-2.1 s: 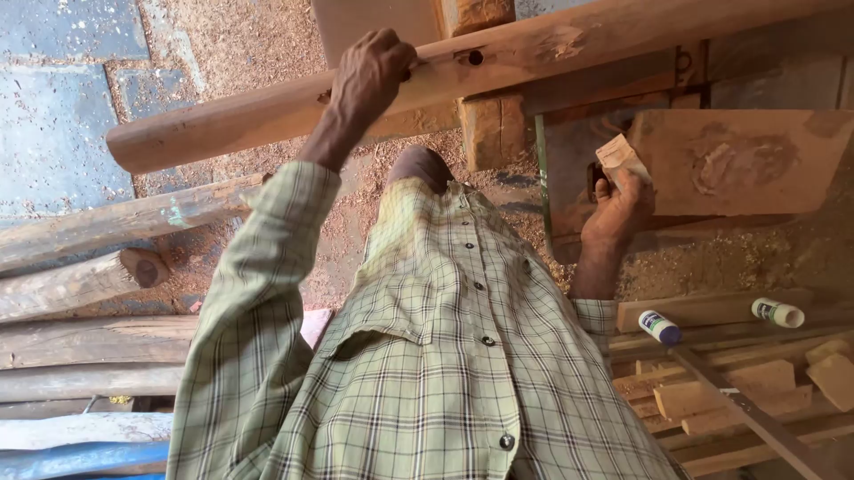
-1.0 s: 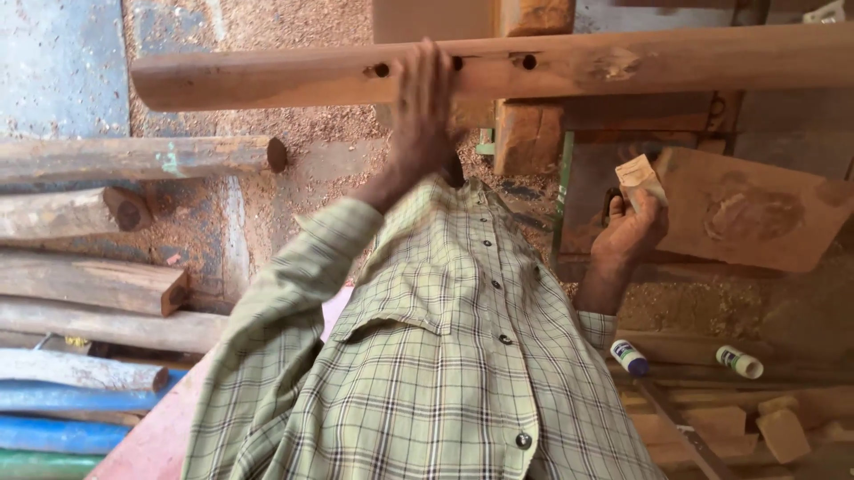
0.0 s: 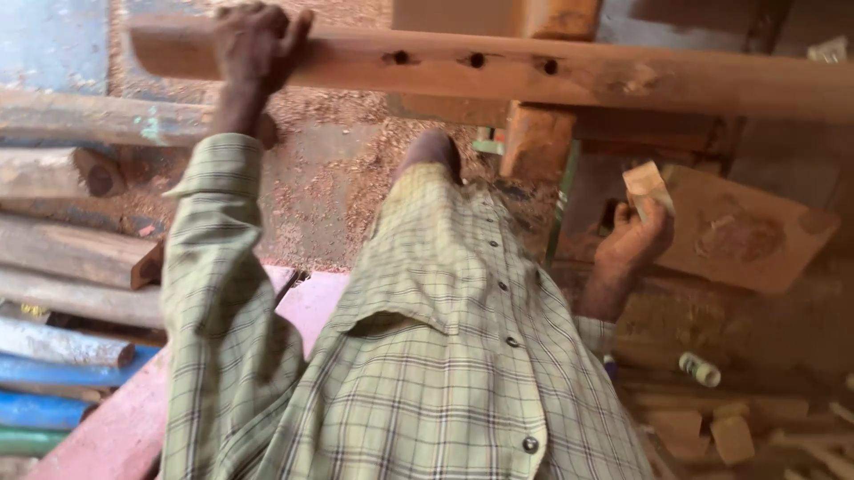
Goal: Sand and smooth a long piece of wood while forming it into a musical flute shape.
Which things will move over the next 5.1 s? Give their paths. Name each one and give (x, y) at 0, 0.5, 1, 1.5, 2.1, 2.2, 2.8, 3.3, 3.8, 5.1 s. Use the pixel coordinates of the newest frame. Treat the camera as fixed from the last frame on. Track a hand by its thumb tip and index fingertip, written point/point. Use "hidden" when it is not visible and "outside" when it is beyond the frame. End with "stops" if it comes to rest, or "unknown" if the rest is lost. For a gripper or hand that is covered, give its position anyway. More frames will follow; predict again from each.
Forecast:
long wooden pole with three holes: (567, 73) (529, 92) (535, 102) (544, 102) (542, 103) (542, 106) (553, 114) (551, 119) (542, 118) (540, 117)
small folded piece of sandpaper: (646, 183) (644, 162) (613, 112) (590, 125) (642, 109) (615, 105) (592, 123) (610, 133) (626, 152) (597, 139)
left hand: (306, 15)/(284, 38) (259, 56)/(247, 63) (266, 67)/(253, 71) (275, 73)/(259, 75) (276, 80)/(257, 88) (276, 82)/(257, 88) (284, 83)/(265, 86) (281, 83)/(266, 82) (280, 85)/(268, 88) (281, 89)/(267, 91)
right hand: (654, 201)/(654, 191) (641, 177)/(649, 156) (598, 158)/(605, 135) (585, 151)/(593, 123) (632, 123)/(647, 103) (605, 115)/(619, 100) (568, 145)/(598, 116) (580, 159)/(616, 135) (643, 166)/(640, 154) (577, 144)/(590, 126)

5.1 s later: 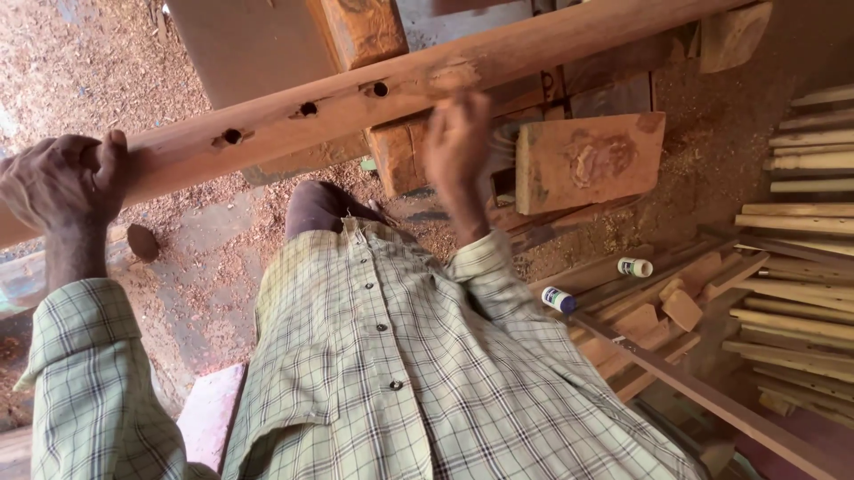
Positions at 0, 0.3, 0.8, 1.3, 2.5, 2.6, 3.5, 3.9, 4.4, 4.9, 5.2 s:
small folded piece of sandpaper: (456, 91) (441, 78) (495, 32) (483, 51) (478, 54) (475, 55) (459, 82) (450, 118) (435, 76) (461, 49) (441, 75)
left hand: (108, 153)/(95, 160) (112, 148)/(99, 156) (108, 157)/(97, 162) (84, 145)/(73, 156) (109, 151)/(92, 164) (109, 151)/(91, 164) (117, 159)/(107, 172) (117, 156)/(108, 168) (126, 162)/(115, 171) (121, 153)/(113, 163) (123, 147)/(112, 157)
right hand: (441, 102)/(446, 81) (434, 103)/(443, 76) (496, 63)/(499, 33) (480, 89)/(482, 59) (483, 72)/(475, 48) (484, 74)/(474, 50) (467, 111)/(466, 81) (463, 138)/(456, 117) (421, 97)/(437, 66) (463, 66)/(458, 45) (456, 97)/(438, 74)

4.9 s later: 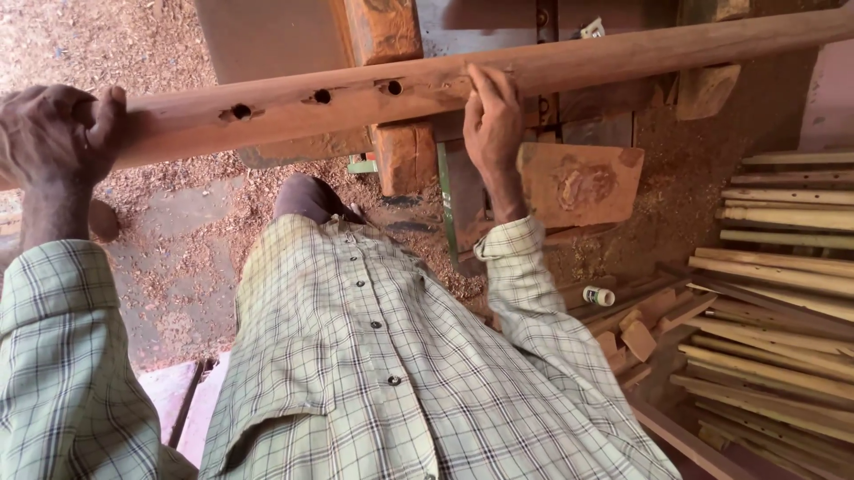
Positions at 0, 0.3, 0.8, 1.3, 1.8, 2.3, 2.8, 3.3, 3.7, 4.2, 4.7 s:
long wooden pole with three holes: (418, 88) (420, 90) (416, 96) (415, 106) (410, 90) (411, 87) (405, 86) (404, 84) (404, 88) (407, 96) (404, 99)
small folded piece of sandpaper: (475, 73) (453, 94) (472, 103) (471, 155) (424, 103) (413, 101) (437, 97) (486, 86) (489, 71) (468, 105) (481, 106)
left hand: (101, 114)/(86, 124) (104, 108)/(86, 117) (102, 113)/(83, 121) (101, 113)/(80, 119) (98, 115)/(79, 124) (94, 114)/(78, 124) (86, 113)/(71, 120) (88, 109)/(68, 117) (82, 108)/(66, 118) (86, 100)/(61, 108) (84, 101)/(67, 107)
right hand: (475, 90)/(473, 70) (463, 117)/(451, 92) (480, 126)/(477, 99) (472, 170)/(471, 148) (416, 127)/(429, 100) (406, 124)/(413, 96) (425, 111)/(436, 84) (475, 93)/(486, 82) (490, 79)/(482, 75) (466, 132)/(469, 109) (476, 123)/(489, 103)

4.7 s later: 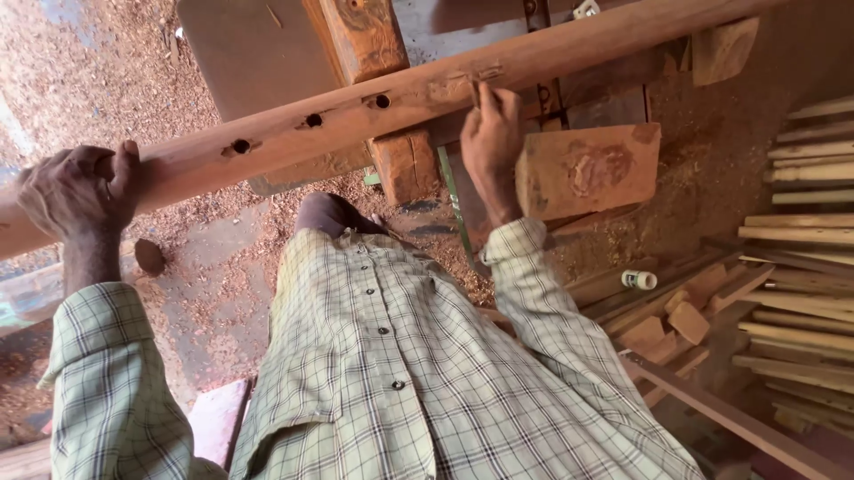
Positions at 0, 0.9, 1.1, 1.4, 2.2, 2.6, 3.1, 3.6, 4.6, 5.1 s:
long wooden pole with three holes: (404, 97) (386, 85) (386, 83) (385, 88) (404, 83) (392, 83) (362, 96) (373, 101) (414, 114) hidden
small folded piece of sandpaper: (478, 91) (489, 58) (503, 52) (478, 35) (503, 134) (527, 141) (464, 104) (400, 114) (446, 128) (617, 210)
left hand: (118, 162)/(108, 169) (99, 128)/(85, 148) (97, 124)/(81, 147) (95, 125)/(79, 149) (165, 130)/(142, 94) (150, 183)/(139, 123) (160, 203)/(136, 130) (155, 179)/(129, 124) (190, 200)/(171, 151) unknown
right hand: (475, 110)/(486, 86) (492, 66)/(490, 50) (494, 62)/(493, 47) (472, 44)/(469, 34) (509, 139)/(507, 125) (530, 151)/(528, 138) (472, 117)/(467, 98) (409, 129)/(402, 112) (452, 148)/(442, 124) (615, 209)/(611, 200)

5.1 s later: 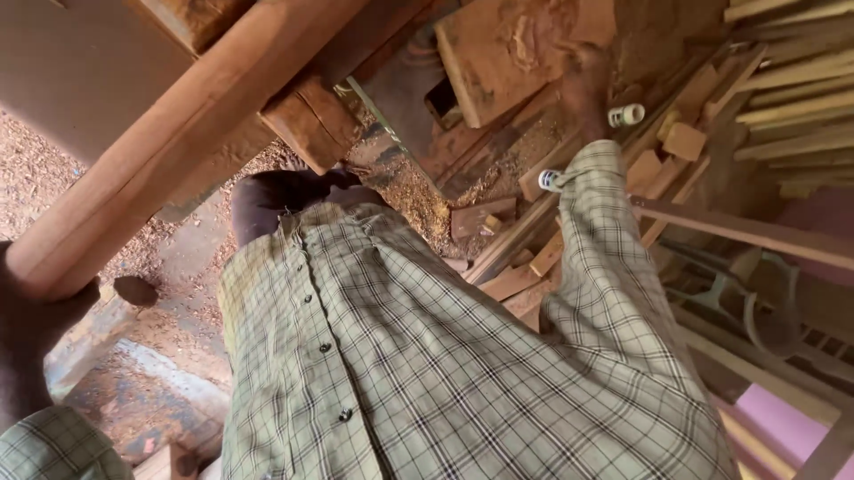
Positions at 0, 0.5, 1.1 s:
small folded piece of sandpaper: (574, 51) (475, 79) (261, 141)
right hand: (570, 51)/(562, 42) (565, 58)/(558, 50) (287, 145)/(253, 137)

